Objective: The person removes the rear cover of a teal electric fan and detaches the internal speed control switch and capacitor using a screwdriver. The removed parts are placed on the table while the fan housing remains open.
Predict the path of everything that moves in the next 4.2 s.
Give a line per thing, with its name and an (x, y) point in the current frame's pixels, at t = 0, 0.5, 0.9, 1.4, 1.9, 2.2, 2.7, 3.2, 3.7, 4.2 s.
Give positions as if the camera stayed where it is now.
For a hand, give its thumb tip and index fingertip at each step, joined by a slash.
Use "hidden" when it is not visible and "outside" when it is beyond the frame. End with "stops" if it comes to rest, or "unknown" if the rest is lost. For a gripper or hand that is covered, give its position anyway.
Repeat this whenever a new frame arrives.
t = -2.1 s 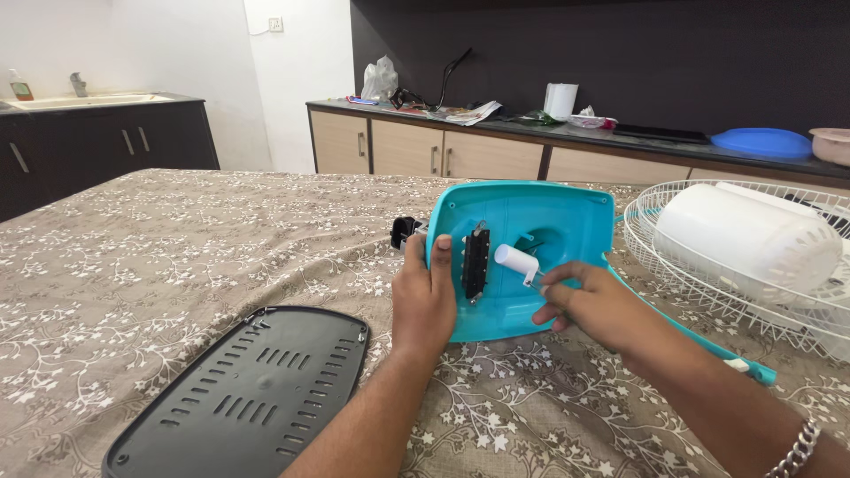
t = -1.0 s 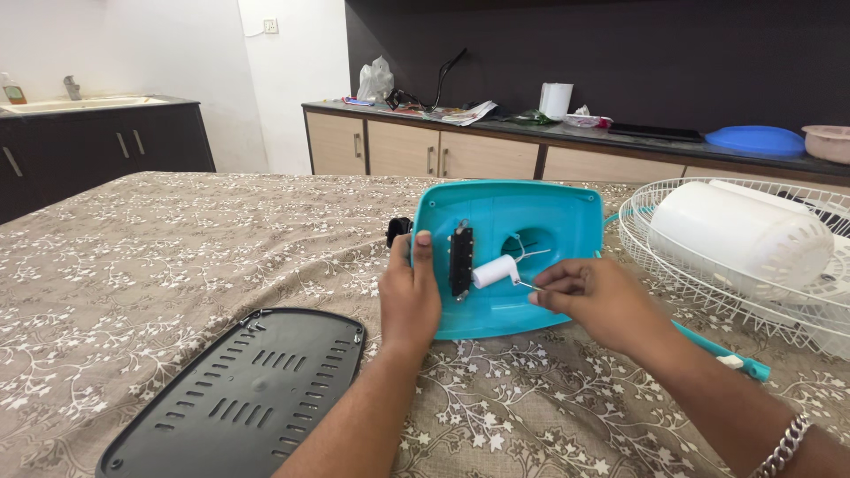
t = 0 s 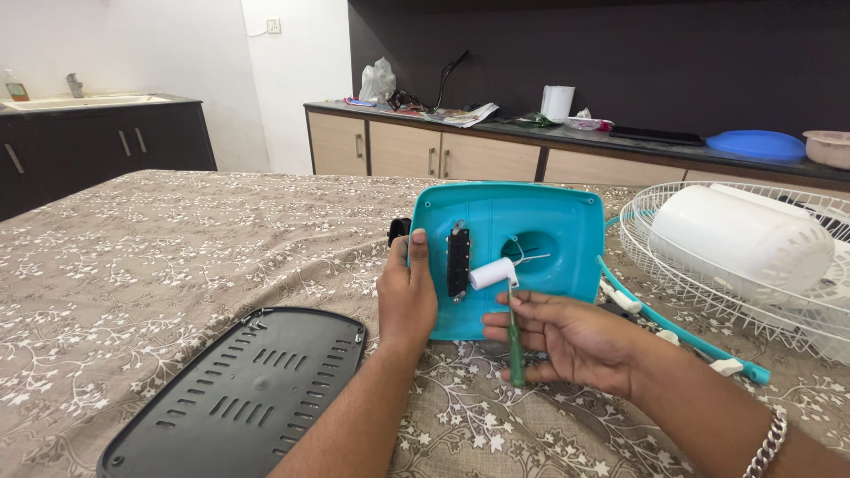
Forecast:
green-handled screwdriver: (515, 343) (539, 331) (545, 335) (541, 331) (547, 324) (563, 331) (562, 287) (547, 289) stops
left hand: (417, 232)/(427, 254) (418, 231)/(426, 257) (418, 232)/(426, 260) (419, 231)/(427, 257) (426, 233)/(428, 255) (428, 233)/(428, 252) (427, 233)/(429, 253) (434, 234)/(432, 250) (437, 245)/(396, 219) (526, 291)/(528, 261)
right hand: (518, 293)/(498, 306) (533, 294)/(506, 302) (536, 297)/(513, 306) (533, 296)/(510, 304) (526, 296)/(523, 308) (522, 293)/(539, 315) (521, 289)/(543, 318) (523, 286)/(524, 301) (519, 301)/(516, 302) (535, 291)/(525, 301)

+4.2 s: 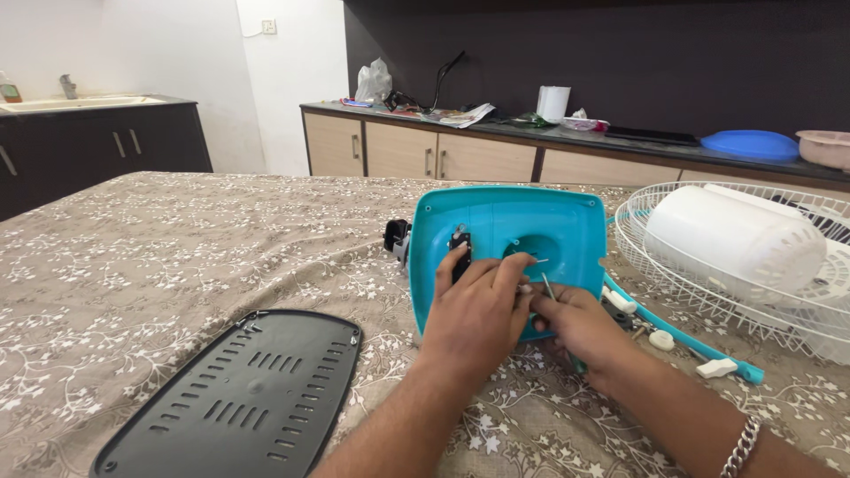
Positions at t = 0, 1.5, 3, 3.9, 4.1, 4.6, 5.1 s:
green-handled screwdriver: (551, 295) (551, 299) (568, 347) (568, 351) (567, 353) (565, 358) (544, 301)
left hand: (525, 295)/(526, 265) (517, 298)/(531, 265) (521, 307)/(509, 276) (520, 302)/(504, 279) (516, 300)/(504, 279) (520, 315)/(509, 281) (458, 301)/(461, 270)

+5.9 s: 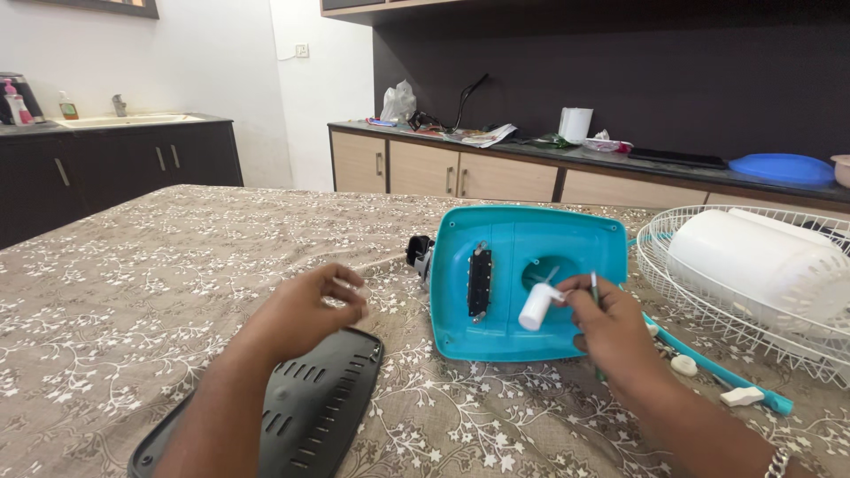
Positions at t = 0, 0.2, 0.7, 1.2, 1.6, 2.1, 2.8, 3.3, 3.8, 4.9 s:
teal fan base housing: (527, 281) (527, 281) (536, 285) (548, 281) (549, 284) (527, 247) (538, 264) (545, 273) (547, 273) (557, 282)
green-handled screwdriver: (595, 291) (626, 278) (604, 280) (552, 313) (543, 311) (543, 343) (542, 355) (548, 355) (550, 360) (561, 358)
white cylindrical capacitor: (537, 305) (571, 301) (560, 331) (562, 312) (564, 297) (566, 279) (543, 307) (544, 311) (544, 311) (554, 319)
black speed control switch: (479, 281) (479, 281) (479, 281) (508, 283) (507, 288) (489, 267) (497, 276) (506, 279) (507, 280) (520, 287)
left hand: (368, 310)/(357, 290) (383, 274)/(363, 248) (468, 269)/(425, 254) (496, 283)/(481, 280) (488, 282)/(487, 290) (452, 262)/(494, 273) (450, 265)/(486, 273) (459, 263)/(488, 270) (461, 266)/(485, 270) (483, 271)/(490, 274)
right hand: (573, 294)/(560, 296) (603, 277)/(589, 283) (608, 290)/(597, 282) (546, 316)/(522, 274) (533, 319)/(517, 283) (537, 301)/(527, 330) (531, 330)/(494, 334) (533, 331)/(497, 334) (532, 333)/(502, 340) (535, 336)/(508, 345)

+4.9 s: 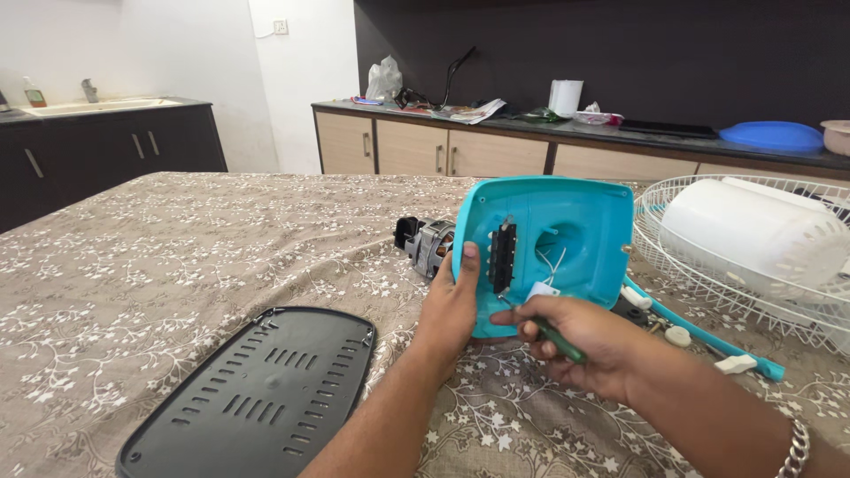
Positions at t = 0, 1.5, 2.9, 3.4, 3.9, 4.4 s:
green-handled screwdriver: (550, 332) (527, 347) (525, 310) (521, 303) (524, 294) (518, 299)
black speed control switch: (502, 258) (496, 256) (500, 259) (501, 261) (491, 258) (484, 256)
left hand: (467, 245)/(476, 249) (459, 244)/(474, 256) (465, 247)/(469, 256) (464, 245)/(471, 253) (465, 246)/(462, 263) (497, 270)/(464, 246)
right hand: (523, 311)/(497, 320) (516, 311)/(492, 330) (504, 317)/(522, 312) (497, 297)/(508, 321) (491, 299)/(501, 313) (523, 284)/(505, 301)

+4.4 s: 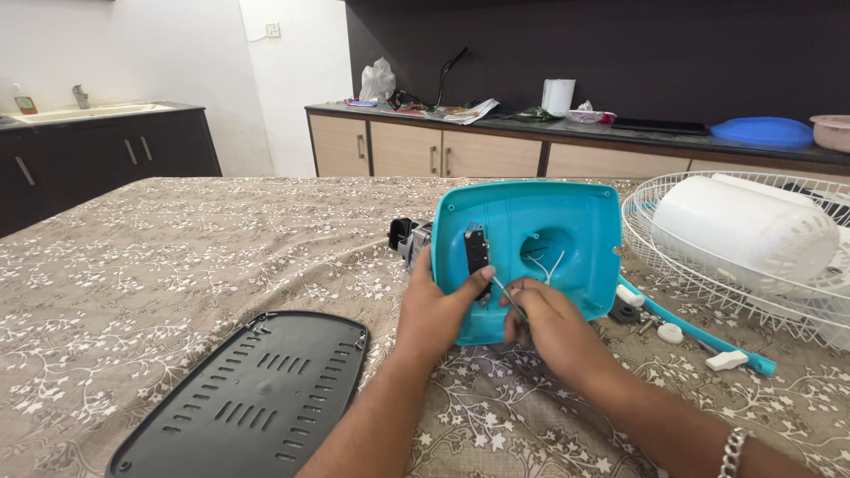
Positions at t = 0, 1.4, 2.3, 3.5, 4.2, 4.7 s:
green-handled screwdriver: (513, 303) (519, 351) (518, 304) stops
right hand: (517, 288)/(499, 305) (505, 313)/(487, 324) (487, 310)/(500, 325) (484, 312)/(501, 312) (483, 324)/(502, 297) (490, 322)/(491, 307)

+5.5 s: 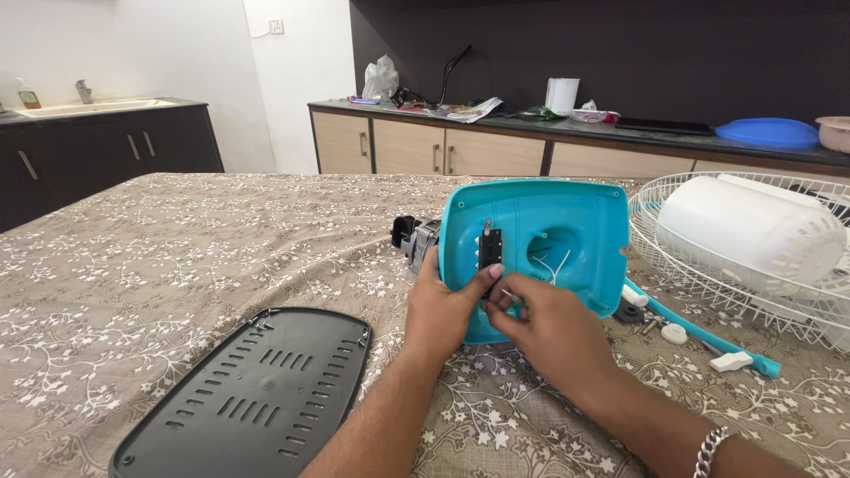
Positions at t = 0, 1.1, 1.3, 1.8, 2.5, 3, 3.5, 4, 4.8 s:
green-handled screwdriver: (513, 297) (514, 295) (534, 282) (534, 287) (536, 281) (535, 275) (548, 273) (546, 283) (559, 293)
black speed control switch: (490, 256) (489, 255) (487, 258) (485, 256) (490, 256) (491, 258) (495, 259) (506, 256) (522, 309)
left hand: (499, 270)/(470, 258) (497, 269)/(467, 256) (499, 269)/(427, 229) (494, 273)/(463, 266) (497, 273)/(469, 261) (498, 281)/(475, 278) (509, 279)/(486, 276) (518, 290)/(494, 297) (513, 289)/(516, 280)
right hand: (486, 312)/(495, 300) (493, 312)/(501, 298) (499, 285)/(510, 290) (508, 282)/(500, 286) (514, 278)/(506, 283) (518, 272)/(508, 280) (529, 261)/(514, 271) (527, 264)/(510, 283) (526, 281)/(514, 290)

